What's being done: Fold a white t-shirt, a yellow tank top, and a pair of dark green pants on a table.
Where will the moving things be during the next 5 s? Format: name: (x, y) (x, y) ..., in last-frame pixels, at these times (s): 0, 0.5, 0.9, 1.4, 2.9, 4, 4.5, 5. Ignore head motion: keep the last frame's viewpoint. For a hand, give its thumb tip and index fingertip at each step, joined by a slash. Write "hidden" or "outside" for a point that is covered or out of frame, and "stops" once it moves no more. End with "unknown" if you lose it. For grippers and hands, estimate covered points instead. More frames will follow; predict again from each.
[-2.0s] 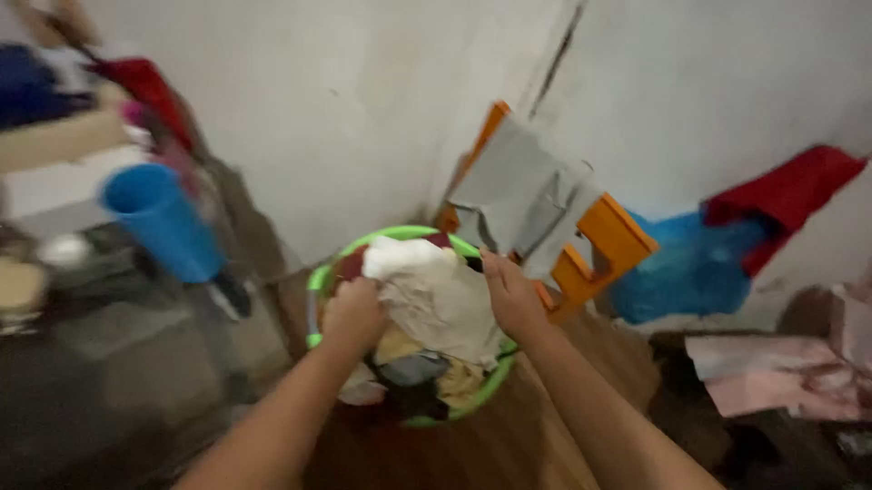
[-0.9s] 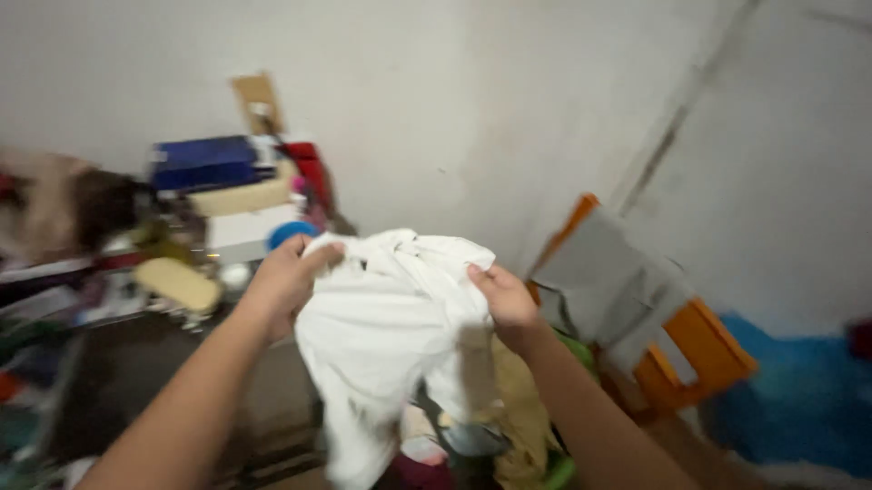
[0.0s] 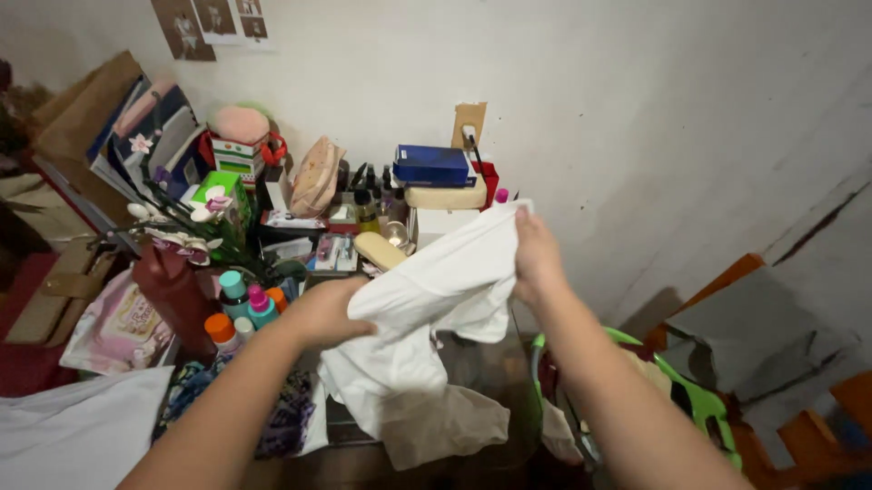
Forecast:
white t-shirt with black logo: (425, 327) (419, 356) (417, 335) (408, 364) (417, 372) (420, 339) (410, 343) (442, 372)
left hand: (373, 330)/(374, 298) (376, 293)/(372, 299) (390, 287)/(377, 273) (373, 268)/(395, 278) (415, 285)/(425, 280) (387, 337)/(384, 316) (374, 242)/(411, 255) (423, 343)/(412, 315)
right hand: (520, 211)/(501, 215) (496, 279)/(502, 269) (428, 263)/(423, 270) (396, 318)/(398, 309) (411, 300)/(406, 297) (444, 259)/(421, 258) (394, 328)/(390, 319) (445, 266)/(423, 268)

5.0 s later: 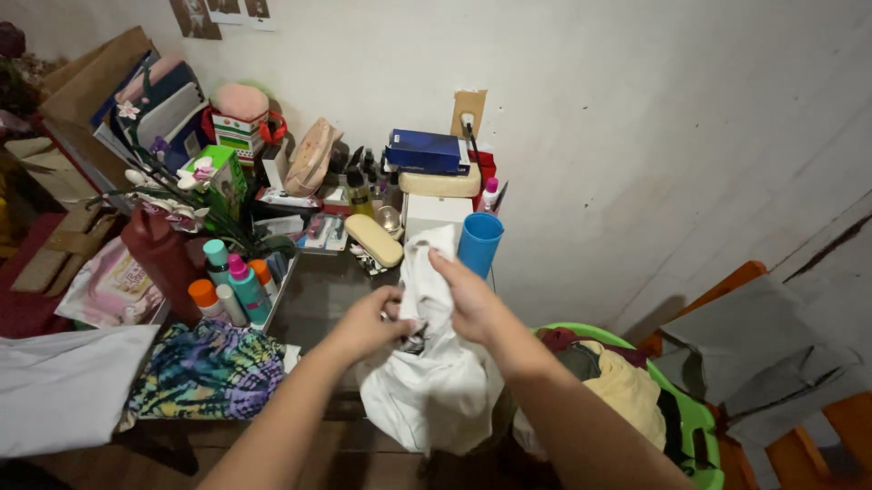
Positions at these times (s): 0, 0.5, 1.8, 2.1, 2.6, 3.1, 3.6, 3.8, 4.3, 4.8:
white t-shirt with black logo: (431, 357) (437, 347) (426, 331) (422, 324) (411, 325) (391, 349) (409, 317) (415, 325) (425, 351) (425, 334)
left hand: (414, 328)/(407, 301) (376, 256)/(378, 254) (306, 227)/(344, 219) (348, 255)/(365, 268) (340, 247)/(369, 255) (378, 236)/(395, 243) (348, 258)/(367, 266) (364, 302)/(362, 291) (414, 279)/(424, 260) (373, 282)/(365, 316)
right hand: (437, 252)/(416, 253) (442, 246)/(448, 250) (451, 286)/(451, 281) (456, 229)/(444, 226) (453, 244)/(463, 232) (388, 268)/(373, 280) (429, 237)/(419, 237) (461, 200)/(454, 204) (409, 278)/(404, 259) (469, 219)/(467, 202)

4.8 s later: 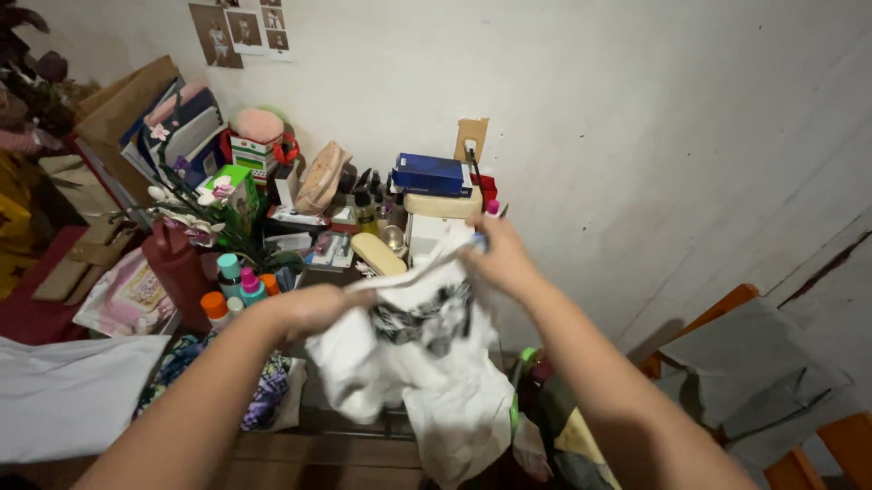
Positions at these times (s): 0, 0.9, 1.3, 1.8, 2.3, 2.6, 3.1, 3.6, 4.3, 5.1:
white t-shirt with black logo: (422, 351) (407, 347) (397, 358) (423, 308) (401, 329) (416, 345) (411, 346) (398, 364) (418, 364) (412, 280)
left hand: (374, 298)/(365, 332) (349, 249)/(387, 256) (341, 223)/(395, 253) (410, 410)/(412, 366) (312, 279)/(304, 264) (306, 294)/(299, 270) (338, 301)/(317, 254) (394, 450)/(386, 430) (408, 278)/(397, 272) (267, 201)/(284, 210)
right hand: (468, 239)/(466, 224) (393, 278)/(376, 274) (386, 268)/(350, 279) (452, 185)/(434, 176) (541, 300)/(546, 268) (521, 325)/(515, 312) (484, 304)/(483, 290) (472, 473)/(466, 423) (437, 376)/(443, 359) (589, 225)/(580, 227)

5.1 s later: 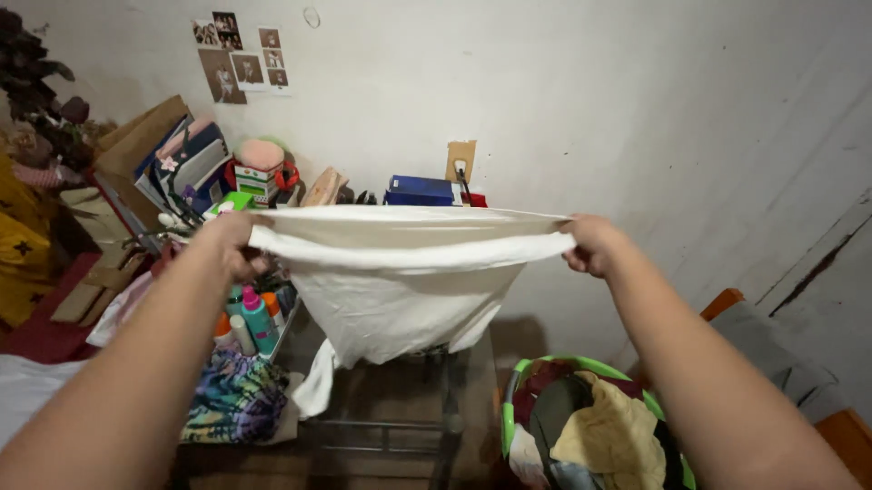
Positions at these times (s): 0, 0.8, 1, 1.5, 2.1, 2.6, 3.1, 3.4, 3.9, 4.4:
white t-shirt with black logo: (402, 286) (401, 247) (397, 300) (395, 312) (370, 386) (379, 373) (375, 320) (367, 342) (394, 345) (390, 361)
left hand: (270, 217)/(285, 224) (199, 88)/(228, 90) (243, 193)/(251, 206) (248, 253)/(276, 247) (300, 319)/(320, 310) (389, 267)/(394, 267) (344, 234)/(351, 220) (275, 266)/(290, 246) (334, 332)/(308, 315) (333, 359)/(327, 366)
right hand: (561, 229)/(553, 232) (603, 107)/(579, 103) (570, 187)/(561, 189) (571, 212)/(568, 220) (529, 284)/(523, 287) (401, 329)/(410, 305) (398, 321)/(398, 312) (493, 366)/(514, 369) (467, 328)/(465, 327) (455, 352)/(457, 353)

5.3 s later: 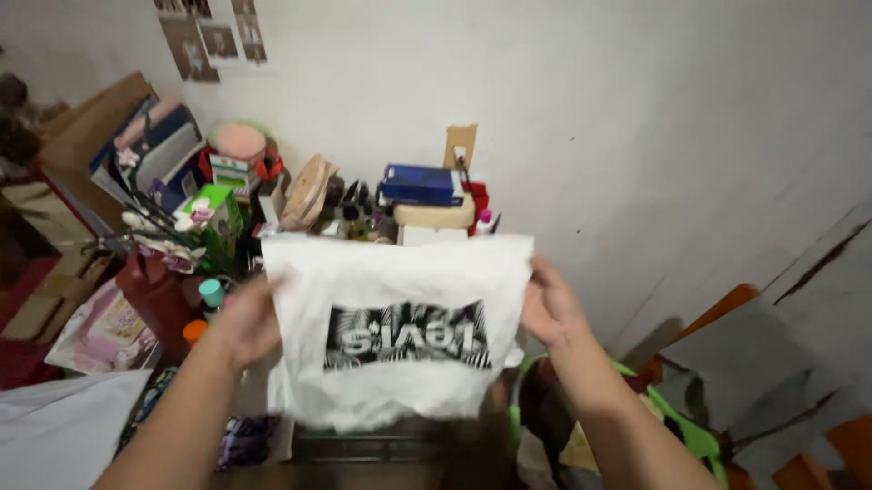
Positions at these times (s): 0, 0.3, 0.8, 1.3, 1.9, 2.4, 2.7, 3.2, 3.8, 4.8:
white t-shirt with black logo: (398, 327) (430, 344) (460, 307) (432, 312) (386, 307) (409, 335) (406, 284) (414, 386) (426, 358) (430, 370)
left hand: (287, 272)/(309, 270) (288, 238)/(318, 248) (284, 237)/(295, 242) (241, 224)/(252, 230) (227, 208)/(243, 218) (272, 283)/(273, 273) (257, 242)/(255, 232) (291, 432)/(298, 431) (362, 338)/(360, 327) (420, 383)/(419, 357)
right hand: (529, 258)/(502, 252) (567, 238)/(542, 247) (605, 206)/(589, 206) (619, 212)/(611, 214) (582, 247)/(572, 243) (543, 265)/(544, 262) (565, 246)/(561, 240) (549, 423)/(546, 416) (489, 330)/(498, 316) (498, 405)/(500, 402)

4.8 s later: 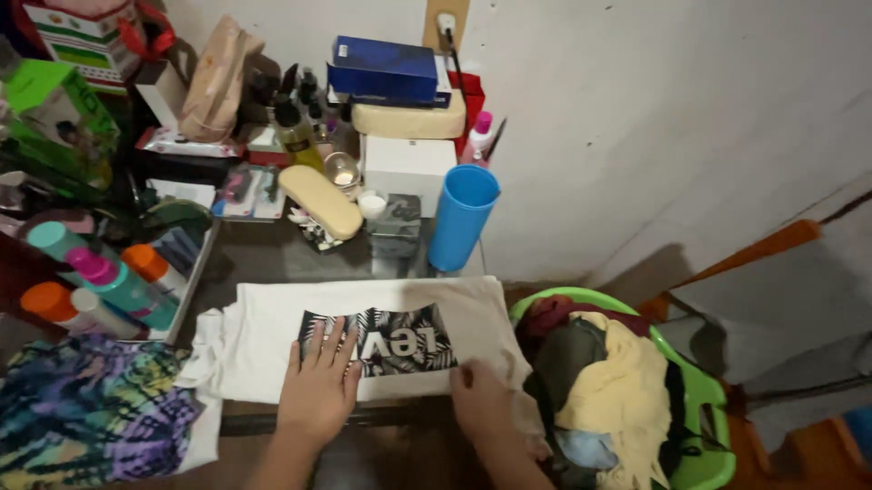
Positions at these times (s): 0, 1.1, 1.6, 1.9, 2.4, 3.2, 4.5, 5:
white t-shirt with black logo: (375, 340) (297, 338) (272, 344) (273, 343) (299, 335) outside outside outside
left hand: (358, 365)/(356, 328) (196, 333)/(246, 319) (205, 339)/(191, 297) (263, 373)/(265, 332) (277, 361)/(256, 315) outside outside outside
right hand: (463, 376)/(464, 371) (293, 369)/(299, 340) (287, 379)/(280, 342) (295, 383)/(287, 346) (347, 340)/(353, 344) outside outside outside

